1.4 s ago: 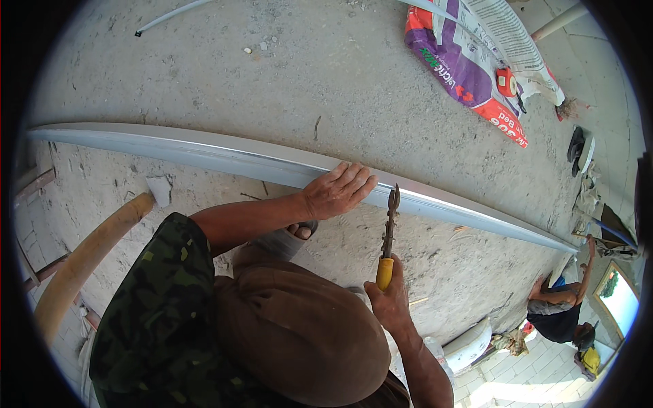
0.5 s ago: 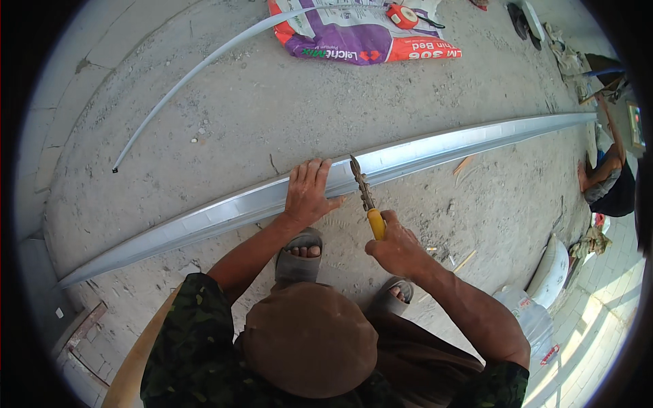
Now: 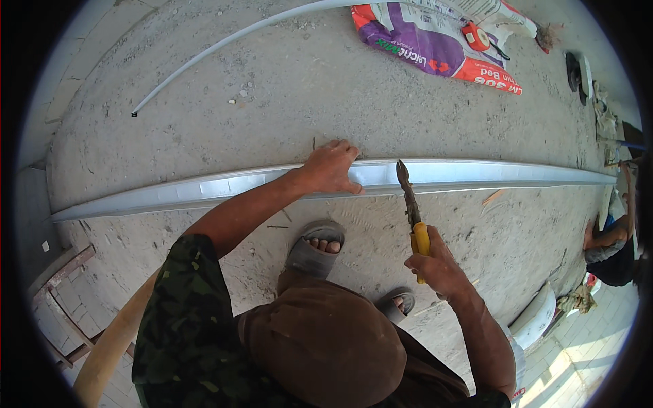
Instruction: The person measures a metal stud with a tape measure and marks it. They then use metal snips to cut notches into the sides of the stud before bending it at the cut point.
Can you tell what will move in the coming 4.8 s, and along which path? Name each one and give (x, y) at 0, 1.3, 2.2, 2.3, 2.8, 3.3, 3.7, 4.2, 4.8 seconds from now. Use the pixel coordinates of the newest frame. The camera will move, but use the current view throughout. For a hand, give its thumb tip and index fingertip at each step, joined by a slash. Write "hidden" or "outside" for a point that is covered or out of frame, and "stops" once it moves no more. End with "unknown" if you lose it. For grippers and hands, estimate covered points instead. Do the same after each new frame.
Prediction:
long silver metal stud: (382, 175) (392, 190) (392, 190) (391, 190) (391, 191) (390, 191) (397, 190) (389, 191) (389, 190)
yellow-handled metal snips: (414, 217) (415, 244) (413, 242) (410, 243) (411, 245) (401, 245) (396, 245) (407, 244) (406, 244)
left hand: (358, 193)/(354, 153) (355, 206)/(356, 184) stops
right hand: (410, 260)/(422, 233) (402, 289)/(421, 251) (404, 283)/(421, 240) (402, 285)/(418, 242) (399, 285)/(413, 246) (391, 285)/(406, 247) (393, 285)/(406, 242) (399, 283)/(416, 244) (395, 280)/(412, 244)

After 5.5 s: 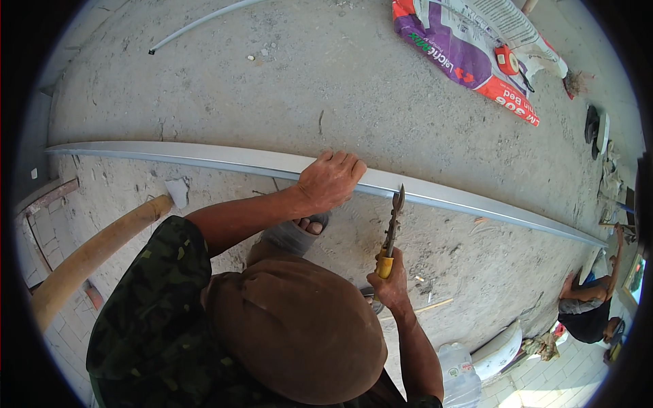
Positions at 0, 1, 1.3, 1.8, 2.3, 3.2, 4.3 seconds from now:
left hand: (345, 191)/(355, 169) (350, 193)/(355, 172) (348, 195)/(355, 174) (347, 190)/(353, 176) (340, 190)/(351, 174) (399, 254)/(392, 247) (361, 209)/(376, 169)
right hand: (371, 275)/(386, 250) (369, 280)/(379, 256) (368, 274)/(380, 259) (365, 268)/(379, 257) (365, 274)/(376, 259) (365, 267)/(383, 256) (364, 273)/(376, 272)

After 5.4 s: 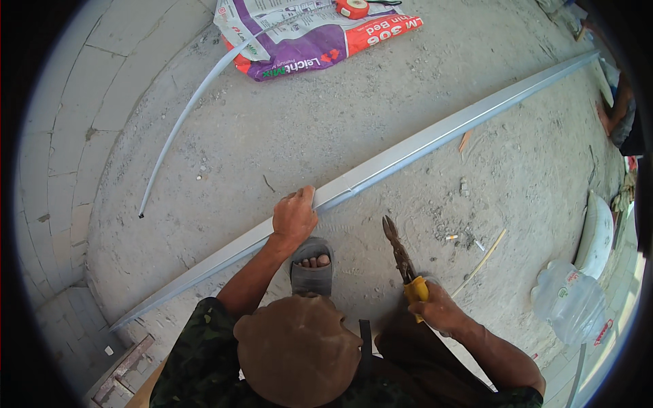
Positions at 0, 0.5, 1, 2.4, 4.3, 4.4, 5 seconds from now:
long silver metal stud: (345, 187) (351, 189) (357, 190) (326, 207) (331, 163) stops
yellow-handled metal snips: (406, 268) (471, 228) (461, 227) stops
left hand: (311, 210)/(307, 197) (328, 214)/(318, 198) (333, 217)/(318, 197) (178, 272)/(190, 287) (153, 278)/(152, 265) (152, 278)/(150, 264) (127, 290)/(126, 272)
right hand: (409, 309)/(409, 292) (466, 252)/(488, 227) (427, 220)/(440, 186) (358, 215)/(351, 178) (344, 182)/(324, 134) (343, 182)/(324, 134) (350, 184)/(332, 135)

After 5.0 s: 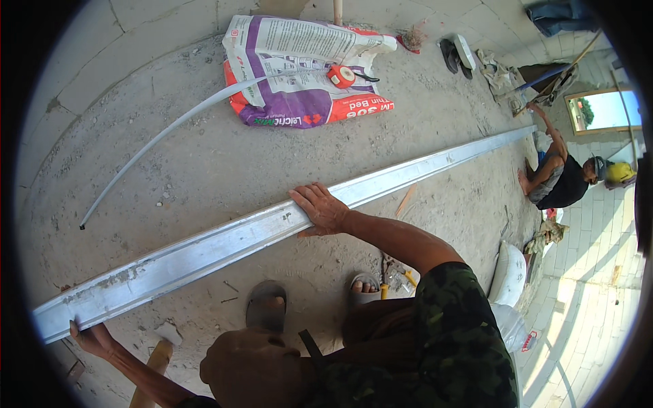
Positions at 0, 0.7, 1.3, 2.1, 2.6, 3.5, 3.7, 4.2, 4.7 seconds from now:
long silver metal stud: (294, 215) (280, 241) (339, 229) (355, 201) (328, 216) (314, 236) (316, 238) (322, 260) (323, 271)
left hand: (73, 321)/(67, 296) (60, 328)/(48, 303) (88, 321)/(85, 309) (109, 299)/(108, 294) (114, 302)/(113, 297) (175, 273)/(155, 256) (285, 266)/(277, 234) (308, 275)/(303, 264) (308, 297)/(307, 273)
right hand: (301, 235)/(293, 191) (314, 250)/(296, 204) (364, 248)/(348, 201) (381, 202)/(393, 163) (435, 172)/(430, 179) (421, 169)/(428, 170) (416, 182)/(422, 183) (423, 188)/(427, 191) (432, 182)/(431, 183)

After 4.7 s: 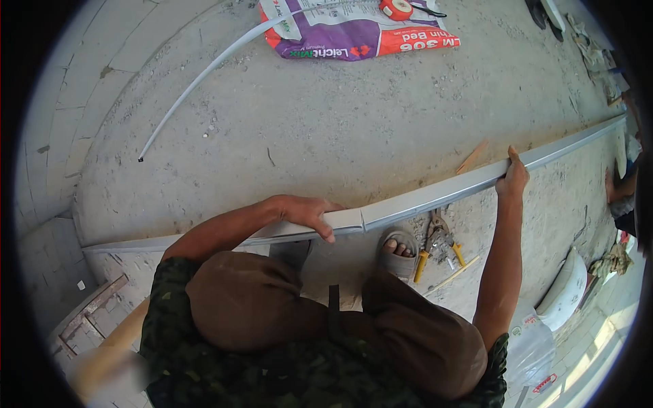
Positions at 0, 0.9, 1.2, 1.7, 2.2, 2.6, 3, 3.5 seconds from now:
long silver metal stud: (362, 219) (328, 137) (299, 96) hidden hidden hidden hidden hidden
left hand: (331, 243)/(347, 218) (242, 177)/(278, 140) (172, 187)/(228, 100) (68, 212)/(38, 199) unknown
right hand: (511, 147)/(511, 148) (495, 173)/(536, 128) (522, 136)/(561, 119) unknown

